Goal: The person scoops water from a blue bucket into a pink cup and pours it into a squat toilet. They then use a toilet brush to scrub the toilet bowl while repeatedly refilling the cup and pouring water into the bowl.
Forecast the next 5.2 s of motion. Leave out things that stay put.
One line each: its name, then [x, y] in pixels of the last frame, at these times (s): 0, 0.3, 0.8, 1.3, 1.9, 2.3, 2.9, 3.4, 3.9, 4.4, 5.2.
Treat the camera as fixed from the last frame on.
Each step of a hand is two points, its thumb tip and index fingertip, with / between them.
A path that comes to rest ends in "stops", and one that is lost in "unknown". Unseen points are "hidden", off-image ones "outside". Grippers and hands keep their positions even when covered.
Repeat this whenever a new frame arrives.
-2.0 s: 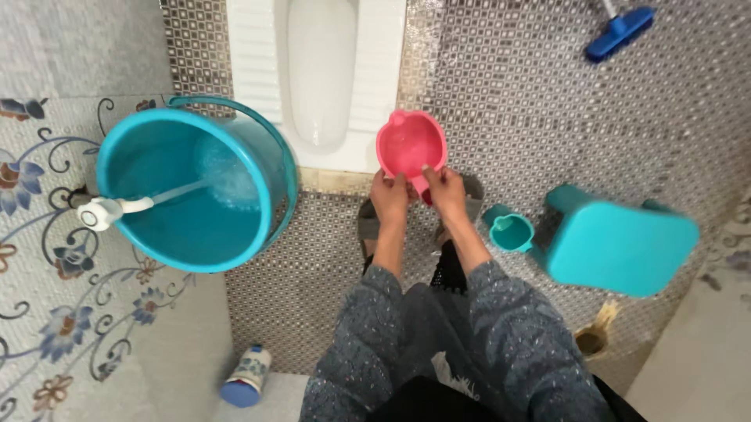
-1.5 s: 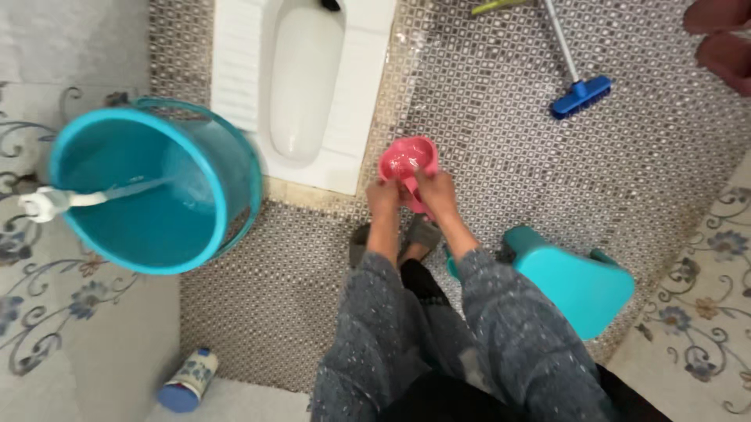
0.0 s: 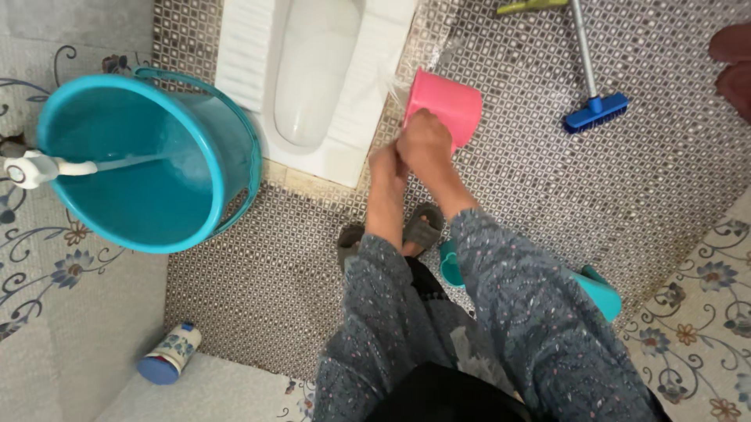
pink plastic mug: [444, 108] [390, 135] [126, 213] [217, 170] [210, 160] [150, 173] [131, 213] [238, 216] [402, 143] [449, 68] outside
left hand: [399, 135]/[402, 135] [373, 172]/[362, 164] [142, 263]/[136, 250] [205, 202]/[210, 192] [220, 194]/[228, 191] [171, 190]/[190, 192] [150, 239]/[160, 229] [253, 245]/[256, 233] [403, 180]/[400, 163] [450, 92]/[444, 84] outside
right hand: [407, 134]/[417, 128] [378, 159]/[393, 171] [124, 255]/[144, 257] [206, 180]/[225, 186] [188, 198]/[195, 193] [154, 196]/[160, 199] [151, 237]/[160, 249] [263, 246]/[271, 255] [425, 178]/[428, 195] [472, 87]/[475, 103] outside

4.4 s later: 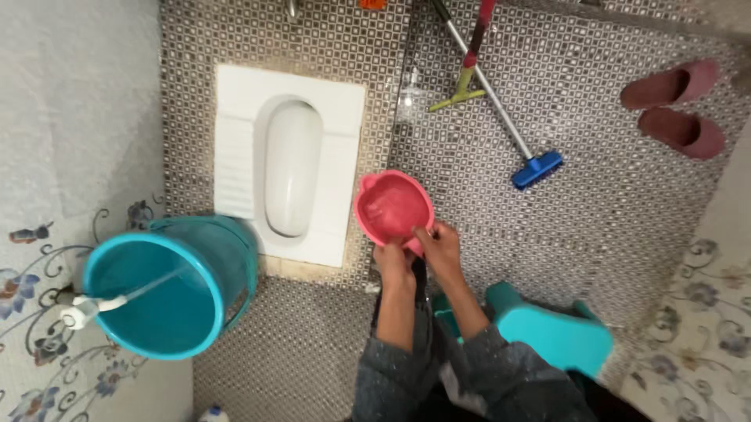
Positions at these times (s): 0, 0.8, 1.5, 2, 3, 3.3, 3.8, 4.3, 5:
pink plastic mug: [394, 209] [405, 68] outside outside [292, 120] [260, 148] [257, 144] [244, 150] [246, 146]
toilet brush with orange head and cream handle: [372, 4] [372, 4] [372, 4] outside [280, 133] [275, 161] [272, 163] hidden hidden
left hand: [399, 226]/[394, 217] [422, 95]/[419, 93] outside outside [284, 140]/[265, 136] [274, 167]/[261, 165] [272, 171]/[260, 168] [269, 167]/[255, 169] [262, 165]/[252, 169]
right hand: [415, 222]/[421, 234] [436, 84]/[441, 97] outside outside [303, 105]/[326, 99] [264, 136]/[286, 126] [265, 131]/[286, 123] [247, 149]/[269, 136] [253, 142]/[274, 132]

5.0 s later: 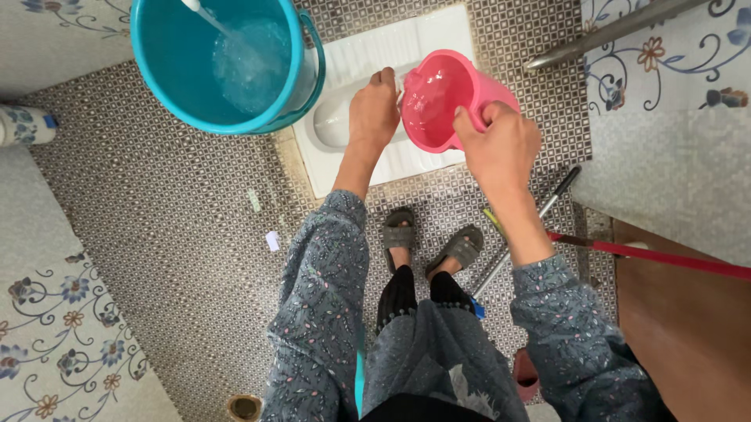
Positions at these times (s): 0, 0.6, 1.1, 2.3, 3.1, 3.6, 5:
pink plastic mug: [452, 102] [576, 105] [634, 144] [669, 112] [619, 208] [636, 219] [641, 205]
toilet brush with orange head and cream handle: hidden [457, 50] outside hidden hidden hidden hidden
left hand: [396, 93]/[389, 81] [455, 54]/[446, 31] outside outside [599, 182]/[593, 171] [626, 236]/[609, 239] [640, 218]/[631, 212]
right hand: [461, 110]/[483, 138] [603, 127]/[591, 149] [655, 171]/[644, 184] [690, 143]/[678, 157] [619, 242]/[609, 257] [645, 240]/[630, 248] [658, 205]/[650, 212]

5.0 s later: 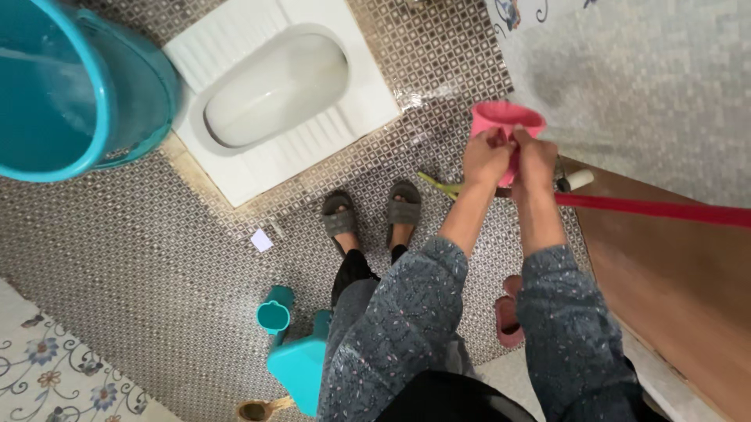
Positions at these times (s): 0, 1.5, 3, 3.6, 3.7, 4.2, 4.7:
pink plastic mug: [507, 131] [466, 102] [16, 96] [98, 19] [118, 15] [179, 33] [43, 52]
left hand: [512, 146]/[505, 141] [466, 142]/[458, 127] [64, 162]/[46, 145] [110, 64]/[98, 48] [122, 59]/[117, 42] [172, 65]/[182, 70] [23, 67]/outside
right hand: [517, 127]/[511, 137] [468, 124]/[467, 131] [51, 126]/[67, 137] [119, 38]/[140, 41] [136, 38]/[156, 42] [183, 55]/[191, 54] [89, 67]/[91, 67]

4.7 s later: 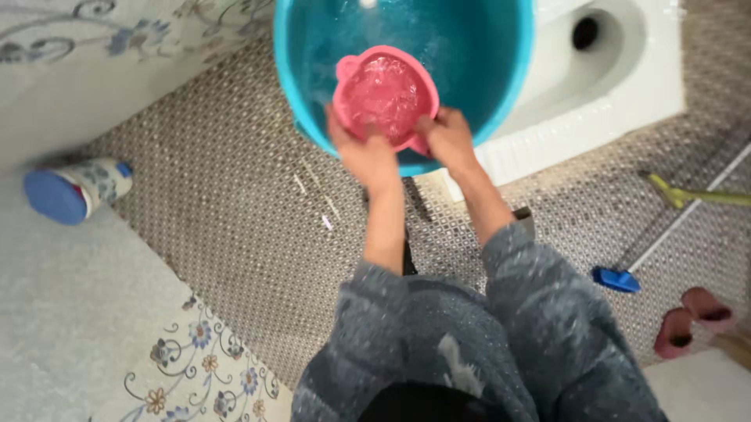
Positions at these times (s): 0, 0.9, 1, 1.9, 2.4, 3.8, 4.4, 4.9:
pink plastic mug: [385, 98] outside outside outside outside [599, 57] [703, 68] outside
left hand: [372, 121]/[342, 101] [735, 268]/[723, 260] outside/[746, 249] outside outside [594, 93]/[604, 103] [705, 110]/[685, 108] outside
right hand: [420, 118]/[414, 115] outside/[746, 270] outside outside outside [615, 66]/[619, 88] [724, 80]/[707, 106] outside

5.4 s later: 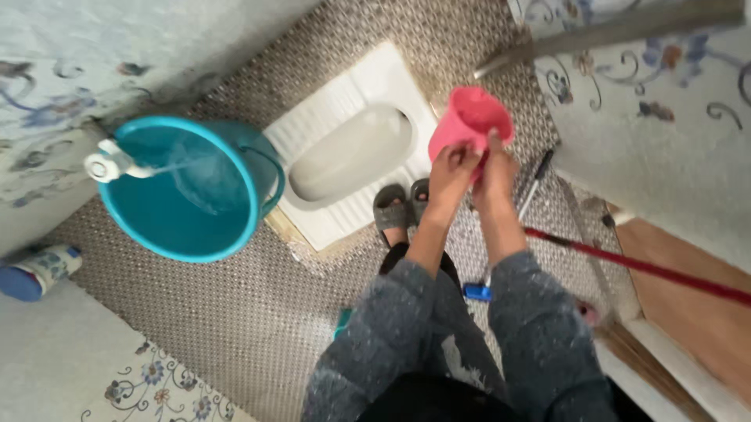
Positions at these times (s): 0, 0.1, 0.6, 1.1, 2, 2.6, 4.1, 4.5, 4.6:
pink plastic mug: [472, 125] [484, 122] [505, 123] [448, 198] [420, 223] [382, 204] [237, 45] [210, 74] [195, 81]
left hand: [476, 149]/[471, 140] [497, 142]/[488, 131] [502, 158]/[491, 156] [455, 211]/[459, 209] [429, 244]/[431, 243] [370, 232]/[378, 228] [215, 92]/[210, 81] [187, 81]/[183, 67] [178, 88]/[177, 77]
right hand: [494, 129]/[481, 138] [513, 123]/[498, 132] [519, 143]/[504, 147] [456, 198]/[457, 209] [427, 232]/[432, 245] [357, 221]/[373, 222] [236, 61]/[241, 54] [223, 67]/[230, 59] [211, 67]/[220, 62]

